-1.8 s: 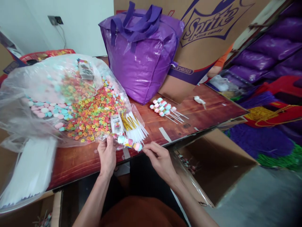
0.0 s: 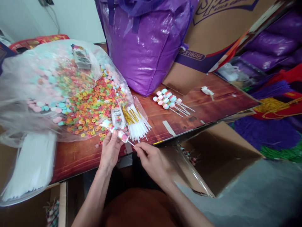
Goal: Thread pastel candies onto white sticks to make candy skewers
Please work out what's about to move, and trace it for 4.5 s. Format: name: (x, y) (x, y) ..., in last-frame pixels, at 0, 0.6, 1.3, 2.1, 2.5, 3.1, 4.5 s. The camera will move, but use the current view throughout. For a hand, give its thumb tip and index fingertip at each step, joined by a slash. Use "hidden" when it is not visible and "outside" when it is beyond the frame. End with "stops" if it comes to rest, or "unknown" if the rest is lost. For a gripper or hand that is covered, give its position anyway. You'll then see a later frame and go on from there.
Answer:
pastel candy skewer: (119, 133) (113, 133) (105, 126) (113, 124) (122, 124) stops
clear printed candy wrapper: (115, 130) (111, 132) (105, 124) (113, 121) (122, 122) (123, 125) (121, 124)
gold twist tie: hidden hidden hidden (128, 118) (115, 134) (121, 140) (121, 136)
left hand: (119, 131)/(121, 131) (121, 137)/(124, 136) (110, 133)/(110, 134) (114, 131)/(111, 133) (121, 135)/(119, 136) (123, 137)/(121, 141) (122, 136)/(119, 139)
right hand: (136, 146)/(133, 152) (125, 144)/(125, 151) (132, 118)/(131, 120) (131, 120)/(129, 124) (122, 136)/(124, 139) (125, 138)/(126, 142) (129, 141)/(122, 140)

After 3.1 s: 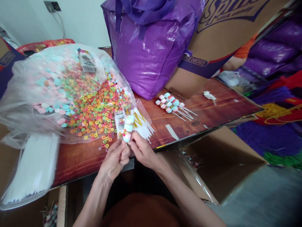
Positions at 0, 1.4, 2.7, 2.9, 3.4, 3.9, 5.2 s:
pastel candy skewer: (128, 130) (126, 129) (198, 145) (203, 154) hidden hidden hidden
clear printed candy wrapper: (128, 128) (126, 127) (199, 144) (204, 154) hidden hidden hidden
clear printed candy wrapper: hidden (121, 122) (121, 122) (122, 129) (128, 137) (128, 138) (134, 137)
left hand: (129, 141)/(126, 144) (127, 139)/(123, 142) (130, 137)/(130, 134) (121, 129)/(120, 130) (133, 140)/(129, 143) (129, 138)/(126, 137) (132, 132)/(128, 134)
right hand: (130, 141)/(130, 145) (133, 144)/(126, 143) (183, 162)/(182, 162) (202, 159)/(200, 158) (136, 144)/(136, 141) (139, 140)/(144, 151) (145, 135)/(147, 139)

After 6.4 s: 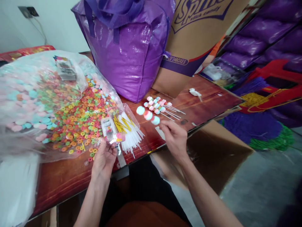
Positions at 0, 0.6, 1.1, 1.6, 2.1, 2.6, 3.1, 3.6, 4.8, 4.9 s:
pastel candy skewer: (149, 116) (137, 148) (137, 150) (137, 147) (131, 151) (123, 153) (120, 151) (114, 145) (94, 142) (96, 143)
clear printed candy wrapper: (112, 139) (109, 146) (109, 147) (109, 146) (112, 148) (110, 150) (112, 148) (110, 145) (90, 141) (91, 141)
left hand: (104, 139)/(107, 140) (103, 141)/(103, 144) (103, 142)/(102, 144) (104, 141)/(104, 144) (109, 143)/(109, 143) (109, 144)/(111, 143) (116, 145)/(118, 145) (117, 146)/(119, 144) (100, 151)/(101, 154) (100, 151)/(100, 157)
right hand: (163, 124)/(159, 125) (155, 152)/(152, 156) (155, 155)/(151, 158) (155, 153)/(151, 155) (147, 158)/(143, 161) (140, 162)/(134, 166) (133, 162)/(135, 172) (130, 159)/(132, 169) (123, 125)/(122, 127) (124, 123)/(122, 124)

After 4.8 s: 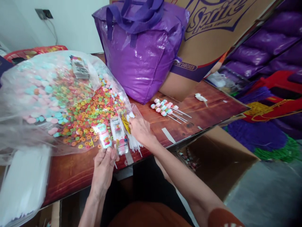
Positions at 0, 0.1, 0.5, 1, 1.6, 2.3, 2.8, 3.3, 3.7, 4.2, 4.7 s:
pastel candy skewer: (105, 138) (107, 139) (109, 133) (126, 136) (125, 137) (133, 138) (130, 136) (143, 174) (168, 160) (186, 157) hidden
clear printed candy wrapper: (104, 136) (106, 136) (109, 131) (126, 134) (126, 135) (133, 136) (131, 134) (142, 175) (168, 157) (186, 157) hidden
gold twist tie: hidden hidden (130, 119) (122, 148) (123, 152) (131, 150) (131, 148) hidden hidden hidden hidden
clear printed candy wrapper: (118, 133) (118, 133) (118, 133) (118, 133) (118, 133) (118, 133) (118, 133) (118, 133) (118, 133) (121, 133) (131, 146)
left hand: (113, 146)/(113, 150) (113, 146)/(111, 152) (113, 143)/(113, 148) (124, 147)/(120, 149) (123, 147)/(118, 153) (133, 151)/(130, 151) (132, 149)/(127, 150) (134, 153)/(141, 162) (179, 177)/(181, 185) (119, 135)/(119, 136) (128, 147)/(127, 147)
right hand: (133, 124)/(130, 126) (133, 122)/(130, 123) (133, 120)/(130, 122) (124, 148)/(126, 153) (129, 150)/(128, 155) (131, 149)/(135, 152) (136, 152)/(130, 152) (151, 159)/(150, 166) (178, 181)/(173, 180) (196, 158)/(193, 158) (131, 152)/(130, 146)

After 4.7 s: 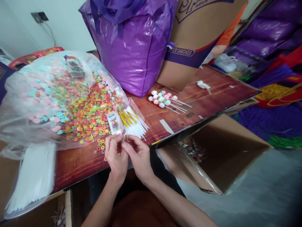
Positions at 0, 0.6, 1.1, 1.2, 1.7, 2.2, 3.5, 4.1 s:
clear printed candy wrapper: (121, 137) (126, 141) (128, 137) (125, 137) (121, 136) (119, 134) (120, 140) (119, 139)
pastel candy skewer: hidden hidden hidden hidden hidden (149, 123) (135, 143) (134, 143)
bunch of pastel candy skewers: (163, 99) (163, 99) (163, 99) (163, 97) (154, 108) (156, 112) stops
left hand: (123, 139)/(122, 140) (125, 137)/(124, 140) (124, 133)/(119, 134) (123, 132)/(119, 135) (118, 132)/(115, 136) (113, 132)/(110, 138) (118, 134)/(117, 133) (118, 133)/(120, 135)
right hand: (124, 143)/(124, 139) (136, 135)/(140, 147) (148, 113)/(151, 123) (154, 98)/(159, 101) (150, 101)/(156, 103) (159, 123)/(161, 121) (150, 147)/(147, 149) (149, 147)/(144, 150)

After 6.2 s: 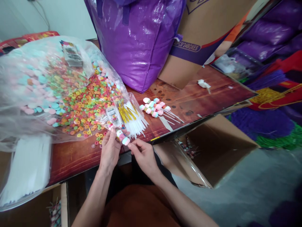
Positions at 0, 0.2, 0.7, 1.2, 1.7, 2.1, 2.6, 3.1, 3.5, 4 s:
clear printed candy wrapper: (114, 130) (113, 129) (110, 130) (114, 131) (114, 133) (114, 134) (114, 133) (110, 130) (109, 128) (91, 130)
pastel candy skewer: (120, 135) (121, 135) (118, 135) (119, 135) (118, 135) (118, 136) (118, 135) (113, 132) (110, 129) (93, 132)
left hand: (116, 128)/(120, 130) (116, 129)/(120, 129) (114, 127)/(116, 127) (117, 130)/(120, 129) (113, 127)/(120, 129) (112, 127)/(121, 131) (115, 129)/(121, 134) (113, 129)/(119, 130) (119, 133)/(123, 132) (106, 140)/(109, 135)
right hand: (129, 143)/(131, 151) (130, 143)/(132, 151) (128, 143)/(131, 152) (127, 141)/(130, 150) (129, 140)/(132, 148) (130, 140)/(135, 149) (130, 140)/(133, 148) (125, 139)/(126, 146) (123, 141)/(124, 152) (111, 141)/(114, 153)

